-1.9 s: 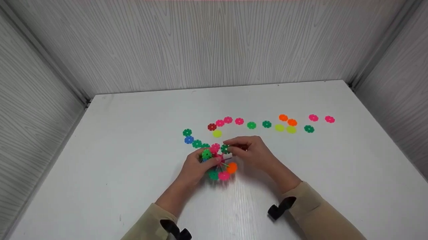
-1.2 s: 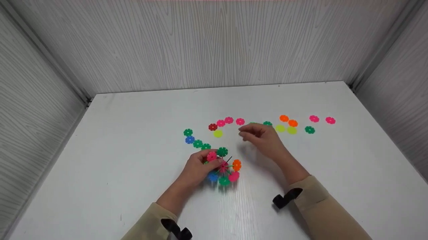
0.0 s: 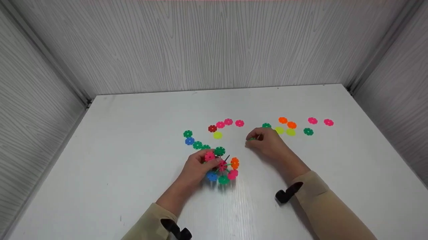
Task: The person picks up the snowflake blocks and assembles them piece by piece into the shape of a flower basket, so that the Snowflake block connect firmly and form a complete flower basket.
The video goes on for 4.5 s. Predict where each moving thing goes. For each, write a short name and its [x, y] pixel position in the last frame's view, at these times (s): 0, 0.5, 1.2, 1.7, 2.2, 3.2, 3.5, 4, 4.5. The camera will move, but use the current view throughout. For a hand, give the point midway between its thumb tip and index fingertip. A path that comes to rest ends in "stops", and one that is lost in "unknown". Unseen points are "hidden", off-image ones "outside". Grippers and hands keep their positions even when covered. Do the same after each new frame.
snowflake block flower basket: [222, 166] [218, 162] [219, 165] [220, 168] [221, 169] [226, 153] [224, 151] [223, 148] [222, 143]
light green snowflake block: [253, 139] [233, 146] [227, 149] [227, 154] [226, 157] [235, 143] [235, 141] hidden hidden
dark green snowflake block: [219, 151] [214, 148] [214, 151] [216, 154] [218, 156] [227, 139] [228, 139] hidden hidden
left hand: [217, 153] [213, 149] [218, 154] [219, 156] [220, 157] [213, 146] [211, 144] stops
right hand: [243, 138] [230, 141] [226, 144] [225, 149] [223, 152] [233, 137] [234, 139] stops

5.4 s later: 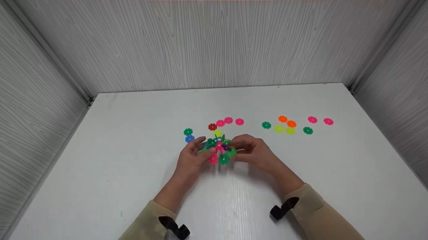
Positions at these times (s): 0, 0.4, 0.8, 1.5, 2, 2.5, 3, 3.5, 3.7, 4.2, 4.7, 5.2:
snowflake block flower basket: [219, 151] [216, 151] [211, 151] [210, 150] [175, 144] [169, 148] [198, 157] [211, 163] [211, 164] [210, 164] [211, 166] [183, 144]
dark green snowflake block: [206, 146] [206, 146] [206, 146] [206, 146] [206, 146] [206, 148] [224, 147] [222, 147] [220, 149] [217, 149] [214, 153] [186, 130]
left hand: [208, 140] [206, 139] [205, 138] [202, 136] [169, 130] [164, 135] [198, 142] [211, 151] [212, 153] [211, 153] [211, 155] [182, 134]
right hand: [227, 147] [227, 147] [225, 150] [224, 152] [213, 140] [202, 146] [220, 142] [221, 141] [219, 144] [217, 144] [214, 148] [208, 139]

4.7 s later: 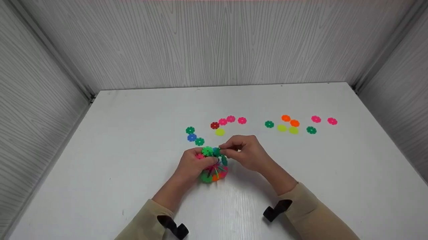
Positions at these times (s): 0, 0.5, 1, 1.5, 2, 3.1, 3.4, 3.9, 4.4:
snowflake block flower basket: [213, 165] [185, 142] [170, 136] [183, 140] [203, 150] [208, 154] [212, 158] [212, 158] [170, 147]
dark green snowflake block: [217, 152] [188, 128] [170, 119] [185, 125] [207, 136] [213, 140] [210, 142] [206, 144] [160, 135]
dark green snowflake block: [199, 141] [199, 141] [199, 141] [211, 152] [225, 140] [218, 144] [218, 143] [215, 142] [170, 132]
left hand: [214, 154] [184, 132] [167, 123] [182, 128] [204, 139] [208, 144] [209, 141] [205, 141] [162, 133]
right hand: [217, 146] [211, 138] [196, 138] [206, 150] [223, 135] [219, 141] [221, 138] [218, 134] [196, 129]

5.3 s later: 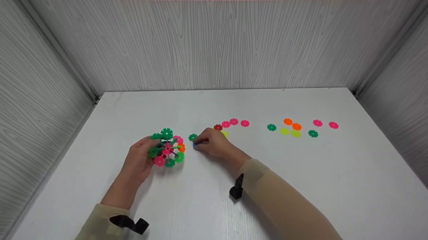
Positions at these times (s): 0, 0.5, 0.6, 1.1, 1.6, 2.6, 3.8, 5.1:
snowflake block flower basket: [167, 149] [178, 150] [184, 151] [216, 159] [217, 163] [212, 160] stops
dark green snowflake block: [156, 137] [169, 137] [175, 138] [206, 148] [206, 154] [201, 152] [201, 151] [204, 153]
dark green snowflake block: [167, 133] [178, 135] [184, 135] [216, 144] [215, 148] [211, 146] stops
blue snowflake block: [195, 144] [216, 161] [220, 162] [236, 143] [227, 150] [221, 147] stops
yellow snowflake block: [225, 134] [225, 134] [225, 134] [225, 134] [225, 134] [225, 134] [236, 147] [227, 152]
left hand: [159, 135] [171, 136] [177, 137] [213, 145] [217, 150] [211, 147] stops
right hand: [191, 143] [211, 158] [216, 160] [234, 139] [226, 145] [229, 133] [231, 141] [225, 146]

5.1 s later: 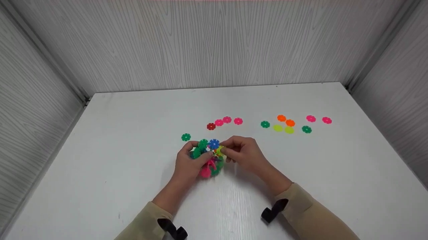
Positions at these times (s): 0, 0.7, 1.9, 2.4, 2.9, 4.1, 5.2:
snowflake block flower basket: [209, 159] [219, 163] [211, 159] [211, 159] [211, 157] [212, 160] [215, 159]
blue snowflake block: [213, 144] [217, 147] [203, 145] [203, 145] [202, 144] [203, 148] [204, 149]
yellow snowflake block: [220, 151] [226, 149] [213, 142] stops
dark red snowflake block: [211, 126] [211, 126] [211, 126] [211, 132] [222, 138] [222, 146] [222, 144]
right hand: [218, 145] [224, 140] [209, 122] [208, 128] [218, 137] [218, 140] [229, 126]

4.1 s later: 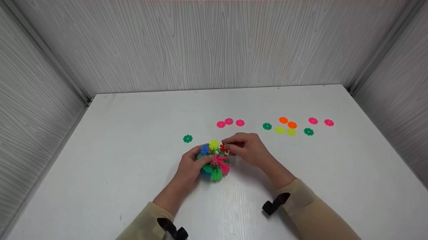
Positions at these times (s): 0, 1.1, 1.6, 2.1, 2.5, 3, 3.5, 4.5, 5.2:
blue snowflake block: [205, 149] [206, 150] [204, 149] [204, 149] [202, 150] [201, 151] [202, 152] [208, 162] [206, 161]
yellow snowflake block: [214, 145] [214, 145] [211, 144] [211, 144] [207, 144] [204, 144] [206, 145] [208, 149] [204, 148]
dark red snowflake block: [224, 148] [224, 146] [222, 144] [221, 144] [217, 142] [213, 140] [215, 142] [216, 144] [212, 142]
pink snowflake block: [240, 123] [240, 123] [239, 123] [241, 129] [240, 135] [228, 142] [224, 146] [225, 147] [222, 143]
right hand: [220, 141] [231, 127] [238, 117] [235, 125] [234, 133] [225, 136] [221, 141] [222, 140] [229, 117]

